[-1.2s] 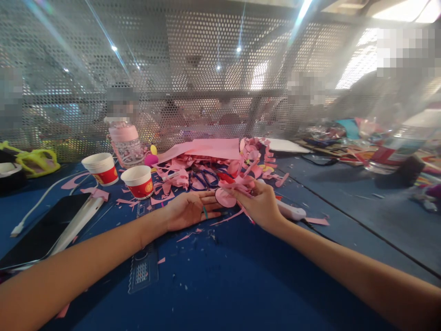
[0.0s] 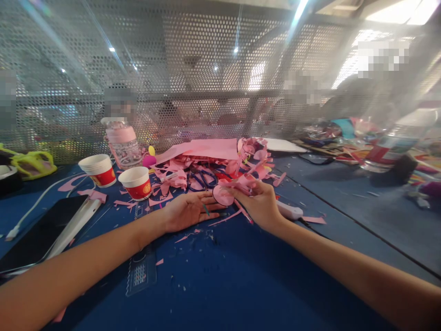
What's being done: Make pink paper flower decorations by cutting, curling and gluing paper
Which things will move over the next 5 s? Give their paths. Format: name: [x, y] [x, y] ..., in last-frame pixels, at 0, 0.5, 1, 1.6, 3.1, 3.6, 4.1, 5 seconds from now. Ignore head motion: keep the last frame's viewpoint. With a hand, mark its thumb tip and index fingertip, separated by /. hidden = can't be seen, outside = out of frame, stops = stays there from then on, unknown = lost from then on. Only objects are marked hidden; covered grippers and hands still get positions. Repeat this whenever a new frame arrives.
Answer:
left hand: [202, 211]/[221, 194] [201, 216]/[223, 195] [203, 213]/[222, 194] [205, 210]/[221, 194] [199, 214]/[223, 197] [198, 215]/[224, 197] [197, 215]/[225, 197] [213, 210]/[224, 206]
right hand: [227, 189]/[225, 186] [227, 189]/[224, 187] [227, 186]/[226, 184] [227, 187]/[224, 182] [223, 197]/[225, 196] [224, 197]/[226, 197] [222, 197]/[225, 196] [226, 192]/[221, 178]

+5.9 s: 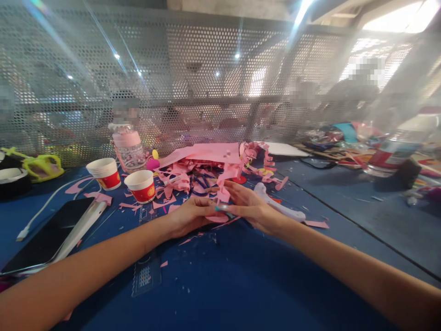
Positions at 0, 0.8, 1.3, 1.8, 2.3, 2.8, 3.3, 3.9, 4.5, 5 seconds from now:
pink paper flower with round base: [223, 193] [227, 192] [231, 187] [231, 187] [232, 186] [231, 188] [232, 190] [232, 191] [229, 196] [229, 196]
left hand: [221, 211]/[221, 210] [222, 211]/[224, 200] [205, 203]/[225, 204] [205, 212]/[231, 206] [208, 215]/[232, 206] [208, 214]/[232, 205] [205, 213]/[231, 204] [208, 217]/[230, 203] [205, 221]/[231, 206] [202, 218]/[229, 206]
right hand: [226, 209]/[218, 184] [226, 195]/[225, 193] [229, 188]/[229, 185] [228, 189]/[228, 191] [228, 190]/[228, 187] [224, 195]/[223, 192] [222, 198]/[223, 192] [223, 197]/[228, 198] [220, 201]/[230, 204] [219, 202]/[233, 206]

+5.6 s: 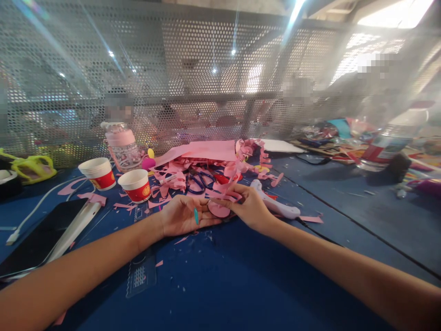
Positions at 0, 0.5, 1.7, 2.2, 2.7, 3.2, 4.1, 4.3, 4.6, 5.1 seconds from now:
pink paper flower with round base: [225, 193] [224, 191] [224, 192] [224, 179] [178, 142] [184, 129] [155, 162] stops
left hand: [194, 213]/[223, 204] [193, 214]/[225, 201] [195, 215]/[225, 202] [199, 219]/[225, 207] [202, 219]/[222, 207] [203, 218]/[223, 207] [203, 217]/[224, 207] [204, 219]/[225, 207] [204, 210]/[225, 209] [185, 185]/[179, 167]
right hand: [214, 201]/[225, 203] [217, 198]/[228, 200] [216, 197]/[221, 199] [212, 183]/[215, 184] [164, 130]/[161, 135] [175, 131]/[175, 132] [166, 124]/[169, 131] [178, 141]/[182, 148] [212, 169]/[210, 180] [207, 195]/[206, 194]

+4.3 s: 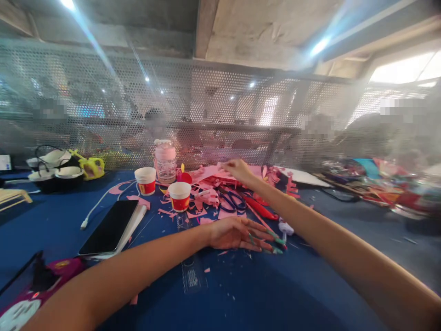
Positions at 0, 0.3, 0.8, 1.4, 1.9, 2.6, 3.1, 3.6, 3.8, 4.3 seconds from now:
curled pink paper flower: [272, 176] [272, 176] [272, 176] [272, 176] [272, 176] [272, 176] [256, 150] [259, 164] stops
rectangular pink paper sheet: [226, 173] [226, 173] [226, 173] [226, 173] [226, 173] [226, 173] [226, 173] [226, 173] [236, 172] hidden
left hand: [249, 239]/[269, 231] [250, 230]/[269, 233] [220, 203]/[215, 186] [223, 199]/[229, 186] [231, 209]/[239, 195] [228, 206]/[231, 184] [224, 208]/[231, 188] [224, 208]/[233, 199] [225, 205]/[230, 202] [214, 202]/[220, 188]
right hand: [219, 164]/[221, 170] [250, 194]/[247, 203] [248, 217]/[246, 216] [248, 213]/[247, 205] [249, 214]/[257, 196] [258, 209]/[252, 188] [274, 146]/[264, 142] [265, 164]/[262, 161] [242, 186]/[239, 175] unknown

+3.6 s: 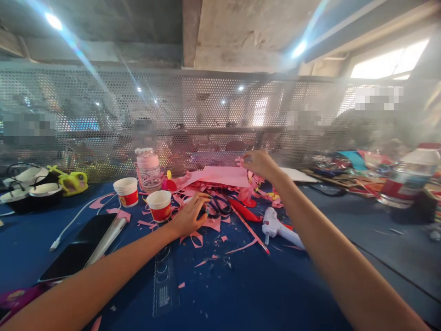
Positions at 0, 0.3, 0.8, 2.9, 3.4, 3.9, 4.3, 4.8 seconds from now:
rectangular pink paper sheet: [225, 177] [221, 175] hidden hidden [252, 184] [243, 158] [213, 159] [210, 180]
left hand: [204, 213]/[212, 203] [205, 210]/[210, 206] [195, 207]/[201, 193] [217, 229]/[220, 213] [199, 215]/[199, 193] [182, 206]/[194, 189] [189, 212]/[201, 200] [191, 209]/[199, 203]
right hand: [244, 165]/[242, 161] [225, 189]/[222, 178] unknown

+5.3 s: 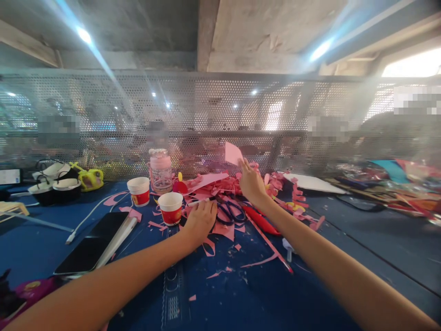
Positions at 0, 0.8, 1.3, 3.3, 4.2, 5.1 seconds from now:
rectangular pink paper sheet: [234, 154] [233, 178] stops
large pink paper sheet with cut edges: [208, 181] [197, 181] [205, 175] [206, 175] hidden [233, 267]
left hand: [208, 215]/[215, 205] [211, 221]/[216, 210] [210, 217]/[215, 212] [211, 224]/[215, 212] [208, 216]/[214, 209] [206, 198]/[206, 188]
right hand: [245, 176]/[239, 159] [195, 189]/[192, 187] [202, 172]/[204, 172] [209, 156]/[214, 161] unknown

